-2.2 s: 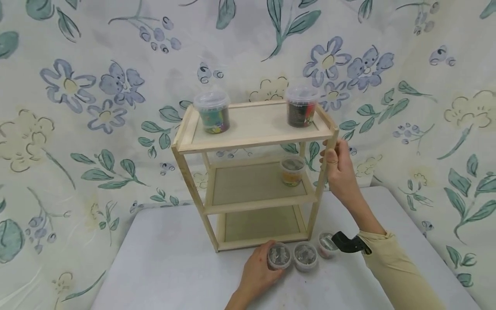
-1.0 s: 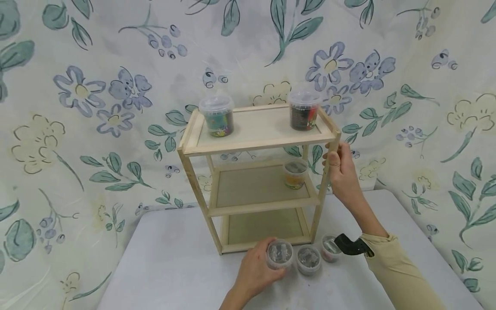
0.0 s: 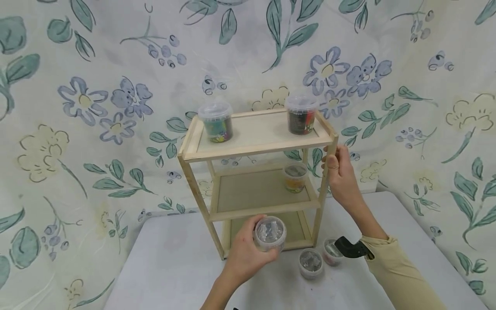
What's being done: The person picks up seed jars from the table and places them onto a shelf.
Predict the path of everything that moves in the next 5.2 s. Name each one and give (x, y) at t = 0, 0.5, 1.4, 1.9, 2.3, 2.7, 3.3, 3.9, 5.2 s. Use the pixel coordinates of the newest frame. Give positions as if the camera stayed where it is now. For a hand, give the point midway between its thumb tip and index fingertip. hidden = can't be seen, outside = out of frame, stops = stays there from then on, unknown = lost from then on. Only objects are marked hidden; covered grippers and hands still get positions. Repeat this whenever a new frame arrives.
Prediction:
small clear seed jar with red label: (270, 234) (258, 218) (237, 186) stops
left hand: (259, 231) (249, 214) (226, 183) (225, 180) (225, 182) (224, 182) (219, 183) (224, 190) (268, 235)

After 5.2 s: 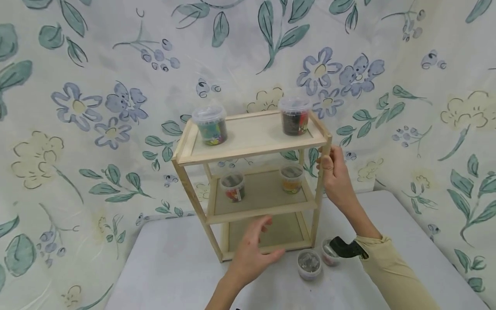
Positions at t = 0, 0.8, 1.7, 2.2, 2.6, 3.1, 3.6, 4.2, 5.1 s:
small clear seed jar with grey contents: (308, 264) (308, 264) (309, 264) (309, 264) (309, 263) (309, 269) (298, 251) (280, 222) (288, 218)
left hand: (266, 232) (290, 249) (300, 259) (300, 260) (301, 260) (301, 264) (289, 245) (269, 216) (277, 210)

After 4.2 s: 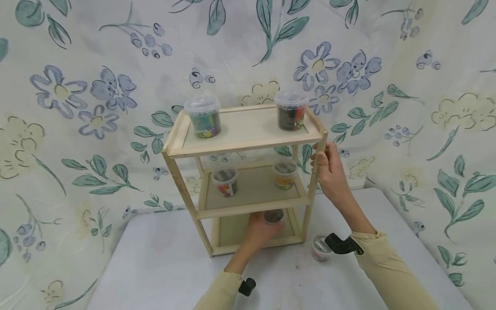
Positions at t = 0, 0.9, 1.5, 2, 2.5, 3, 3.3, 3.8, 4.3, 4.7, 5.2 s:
small clear seed jar with grey contents: (273, 218) (280, 214) stops
left hand: (262, 211) (270, 206) (271, 207) (271, 207) (270, 208) (264, 212) (264, 221) (282, 237) (302, 244) (307, 245) (310, 243)

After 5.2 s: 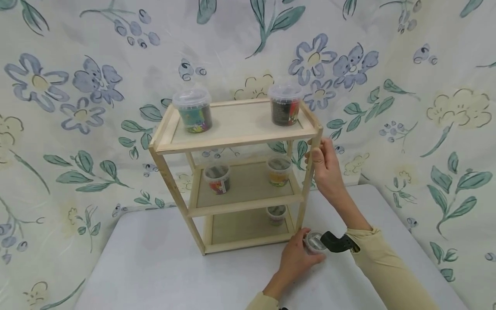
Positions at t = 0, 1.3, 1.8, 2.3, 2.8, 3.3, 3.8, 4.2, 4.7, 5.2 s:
small clear seed jar with pink label and silver packet: (315, 245) (315, 246) (307, 248) (270, 231) (232, 217) (228, 218) stops
left hand: (304, 241) (304, 241) (296, 243) (258, 229) (220, 213) (217, 215) stops

